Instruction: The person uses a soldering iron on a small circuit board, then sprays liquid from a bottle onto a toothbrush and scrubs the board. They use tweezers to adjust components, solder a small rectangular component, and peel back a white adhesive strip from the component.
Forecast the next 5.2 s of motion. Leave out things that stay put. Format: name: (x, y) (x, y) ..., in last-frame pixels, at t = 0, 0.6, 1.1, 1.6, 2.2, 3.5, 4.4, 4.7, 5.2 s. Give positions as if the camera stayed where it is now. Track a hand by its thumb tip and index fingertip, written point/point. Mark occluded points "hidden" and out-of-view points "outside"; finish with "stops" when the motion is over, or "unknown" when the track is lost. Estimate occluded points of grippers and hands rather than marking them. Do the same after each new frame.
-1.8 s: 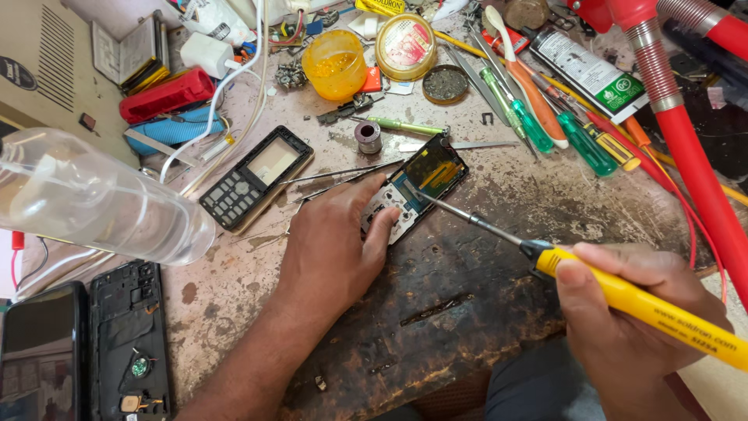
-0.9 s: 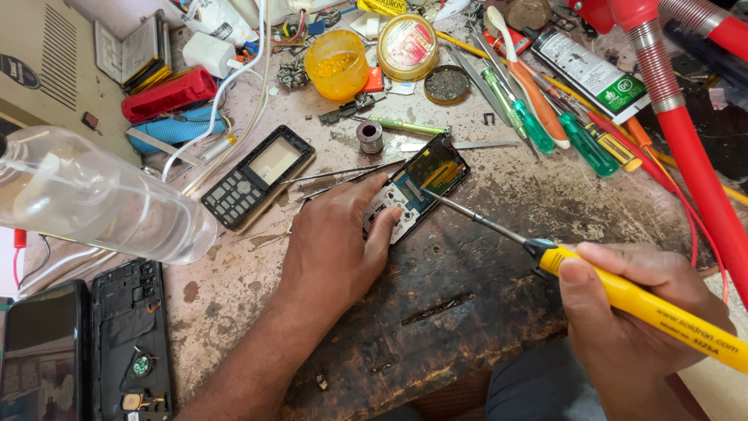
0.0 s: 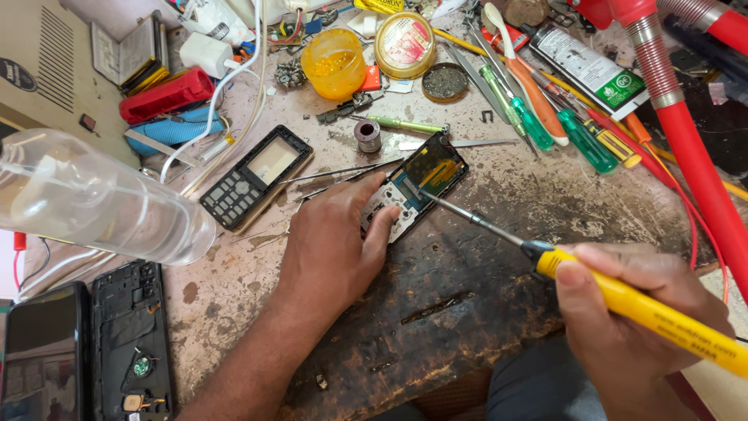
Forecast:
yellow soldering iron: (590, 280) (592, 278) (590, 277) (590, 280) (585, 286) (584, 292) (582, 294) (586, 291) (589, 285)

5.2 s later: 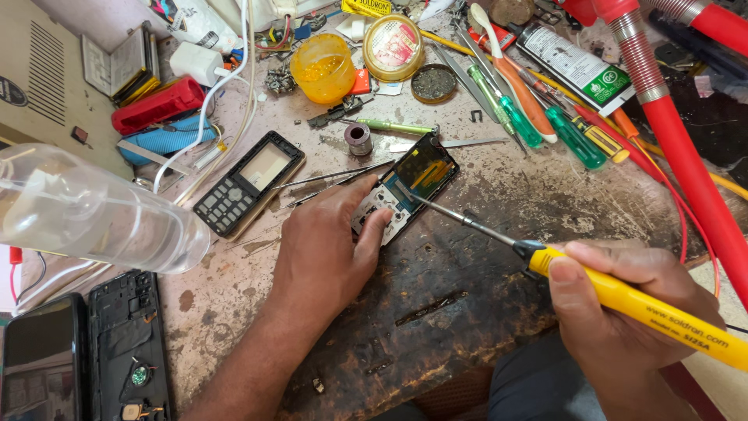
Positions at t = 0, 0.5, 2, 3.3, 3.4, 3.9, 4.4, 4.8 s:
right hand: (566, 258)/(588, 251) (567, 256)/(590, 253) (560, 263)/(582, 258) (557, 263)/(580, 262) (560, 262)/(584, 260) (559, 263)/(583, 264) (557, 266)/(578, 265) (562, 263)/(584, 264)

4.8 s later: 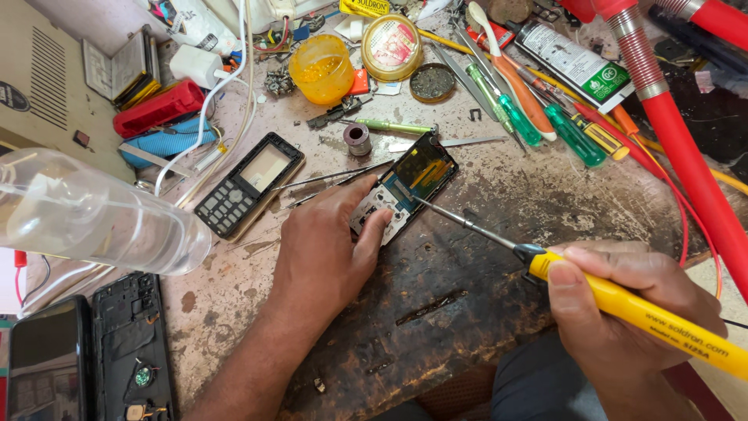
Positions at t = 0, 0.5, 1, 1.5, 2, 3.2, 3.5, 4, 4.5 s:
yellow soldering iron: (583, 284) (576, 303) (566, 324) (567, 324) (570, 319) (576, 313) (574, 318) (576, 314) (578, 311)
right hand: (563, 261)/(586, 262) (546, 275)/(572, 268) (528, 295)/(553, 280) (529, 294)/(554, 280) (527, 292)/(554, 280) (534, 283)/(562, 274) (534, 291)/(560, 279) (534, 287)/(564, 276) (534, 286)/(566, 277)

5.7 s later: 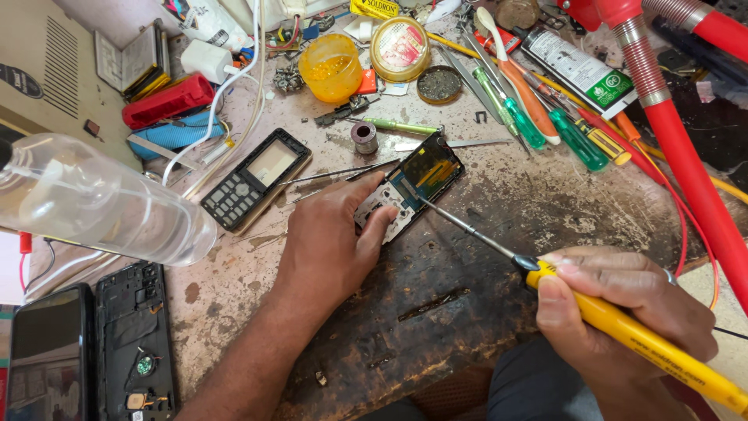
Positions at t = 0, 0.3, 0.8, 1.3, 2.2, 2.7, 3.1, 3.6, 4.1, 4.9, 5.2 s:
yellow soldering iron: (582, 305) (583, 306) (586, 298) (587, 293) (582, 307) (579, 307) (590, 299) outside outside outside outside
opened phone with circuit board: (409, 187) (409, 187) (410, 187) (410, 187) (411, 187) (410, 186) (410, 187) (425, 193) (434, 191) (382, 240) (382, 240)
orange and white toothbrush: (513, 76) (513, 76) (513, 76) (513, 76) (513, 76) (513, 76) (513, 76) (513, 76) (513, 76) (513, 68) (490, 41)
clear spray bottle: (101, 202) (101, 202) (101, 202) (101, 202) (101, 202) (101, 202) (101, 202) (101, 202) (101, 202) (101, 202) (150, 190)
left hand: (391, 213)/(378, 177) (393, 210)/(380, 172) (395, 209)/(380, 173) (396, 207)/(381, 171) (397, 209)/(383, 172) (396, 209)/(382, 172) (396, 209)/(384, 171) (404, 210)/(394, 171) (411, 206)/(401, 169) (105, 139)/outside (5, 95)/(31, 97)
right hand: (547, 278)/(573, 277) (548, 277)/(574, 271) (552, 266)/(577, 263) (552, 261)/(577, 261) (546, 274)/(575, 272) (541, 275)/(571, 270) (561, 270)/(588, 269) outside outside (510, 83)/(523, 57) (502, 54)/(498, 24)

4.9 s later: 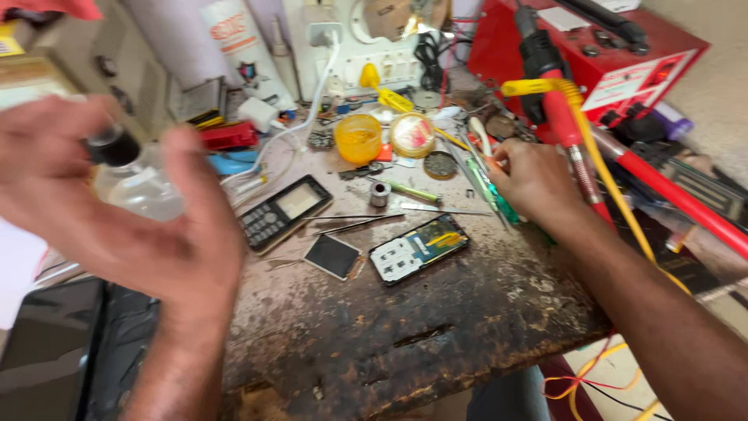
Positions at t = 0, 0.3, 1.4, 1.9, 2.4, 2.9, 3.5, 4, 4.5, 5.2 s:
orange and white toothbrush: (493, 161) (481, 139) (437, 172) (310, 176) (306, 263) (309, 232) (296, 177) (227, 193) (239, 179) (211, 205)
clear spray bottle: (140, 193) (181, 205) (179, 203) (206, 196) (197, 201) (194, 200) (191, 202) (199, 211) (201, 212) (189, 211)
small clear bottle cap: (83, 114) (82, 109) hidden (281, 320) stops
left hand: (190, 155)/(127, 125) (108, 109)/(118, 113) (316, 303)/(315, 268) (127, 99)/(189, 119) (145, 99)/(135, 112) (122, 110)/(149, 108) (103, 101)/(155, 105) (120, 95)/(158, 122) (123, 116)/(150, 118) (118, 103)/(150, 125)
right hand: (488, 173)/(499, 155) (484, 150)/(483, 129) (441, 186)/(433, 163) (336, 189)/(316, 164) (292, 353)/(289, 265) (311, 267)/(316, 257) (300, 190)/(281, 167) (252, 201)/(233, 181) (266, 195)/(247, 174) (230, 232)/(219, 197)

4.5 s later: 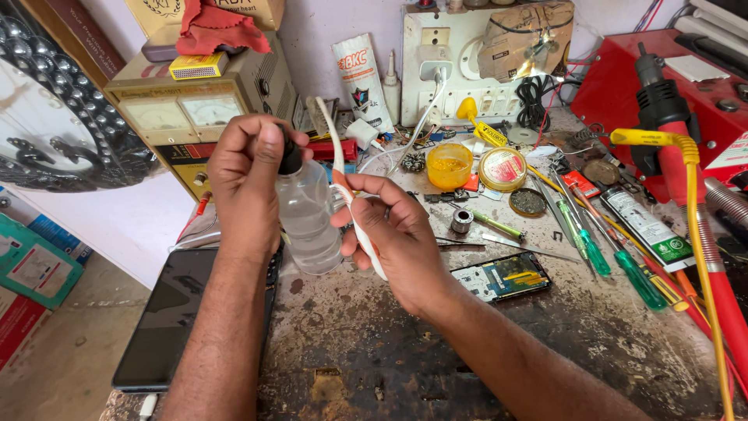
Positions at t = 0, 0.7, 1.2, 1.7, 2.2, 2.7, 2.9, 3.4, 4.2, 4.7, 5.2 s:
orange and white toothbrush: (342, 187) (314, 206) (309, 209) (309, 208) (320, 203) (488, 198) (497, 193) (496, 194) (547, 272) (584, 344) (544, 321)
clear spray bottle: (304, 210) (295, 208) (291, 206) (289, 206) (292, 208) (300, 212) stops
left hand: (266, 125)/(282, 128) (263, 114)/(281, 134) (263, 125)/(282, 133) (261, 128)/(278, 134) (253, 118)/(276, 133) (364, 281)/(376, 257) (318, 218)/(317, 189) (273, 133)/(272, 107) (439, 273)/(420, 224) (491, 317)/(468, 252) (489, 324)/(463, 268)
right hand: (358, 205)/(344, 184) (323, 231)/(317, 200) (317, 235)/(315, 201) (317, 235)/(313, 202) (327, 228)/(324, 191) (499, 216)/(494, 194) (508, 214)/(503, 192) (507, 212)/(503, 190) (562, 288)/(547, 268) (607, 377)/(597, 340) (571, 354)/(549, 324)

